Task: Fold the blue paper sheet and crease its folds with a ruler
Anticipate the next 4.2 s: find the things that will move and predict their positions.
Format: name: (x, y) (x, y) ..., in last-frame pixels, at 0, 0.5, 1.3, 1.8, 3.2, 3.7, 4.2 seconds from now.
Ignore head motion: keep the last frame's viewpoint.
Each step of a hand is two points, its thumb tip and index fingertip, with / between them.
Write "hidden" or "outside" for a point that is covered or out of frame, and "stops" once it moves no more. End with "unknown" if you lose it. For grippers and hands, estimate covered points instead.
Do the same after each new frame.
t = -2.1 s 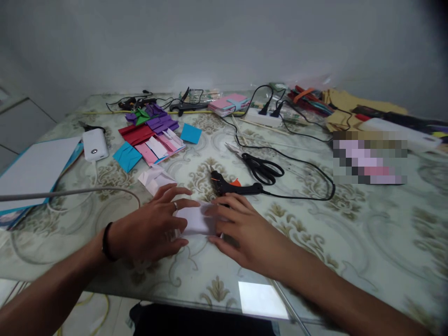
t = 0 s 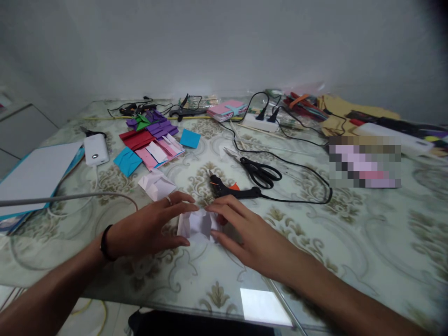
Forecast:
left hand: (186, 242)/(199, 212) (192, 242)/(189, 220) (185, 233)/(197, 219) (187, 233)/(197, 231) (176, 231)/(181, 236) (177, 230)/(184, 237) (184, 239)/(182, 237)
right hand: (213, 231)/(204, 217) (209, 237)/(207, 227) (210, 235)/(205, 231) (208, 241)/(201, 234) (213, 237)/(213, 229) (212, 235)/(212, 242) (208, 251)/(213, 254)

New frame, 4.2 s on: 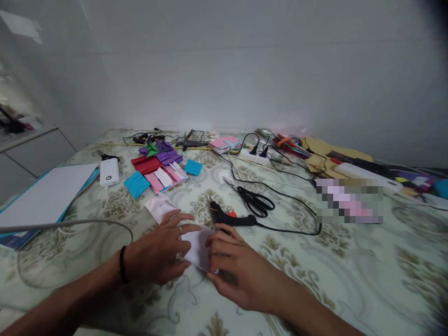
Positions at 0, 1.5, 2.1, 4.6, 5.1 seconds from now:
folded white paper sheet: (198, 246) (199, 246) (200, 251) (200, 237) (201, 237)
left hand: (186, 263)/(185, 260) (194, 280)/(196, 257) (173, 244)/(187, 258) (195, 266)/(203, 230) (191, 226)/(198, 219)
right hand: (209, 276)/(214, 279) (210, 261)/(206, 262) (210, 259)/(208, 264) unknown

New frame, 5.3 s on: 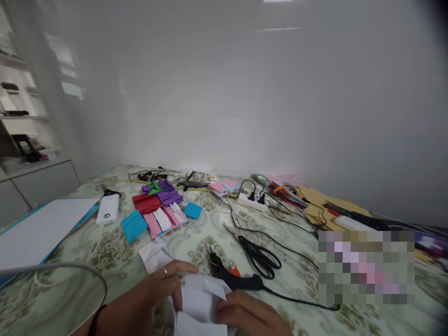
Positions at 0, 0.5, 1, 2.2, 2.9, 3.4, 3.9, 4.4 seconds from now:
folded white paper sheet: (201, 306) (203, 315) (206, 312) (207, 293) (207, 306) (205, 311) (208, 327) (206, 332)
left hand: outside/(184, 304) outside/(193, 291) outside/(190, 271) (194, 324)/(189, 316) (198, 317)/(183, 290) (195, 308)/(193, 267) (196, 323)/(206, 322) (185, 305)/(200, 285)

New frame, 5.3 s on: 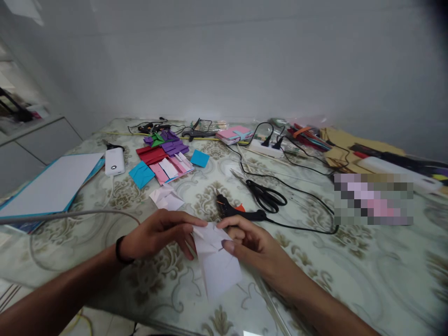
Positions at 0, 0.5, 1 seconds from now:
left hand: (194, 229)/(209, 228) (195, 229)/(204, 229) (198, 235)/(197, 235)

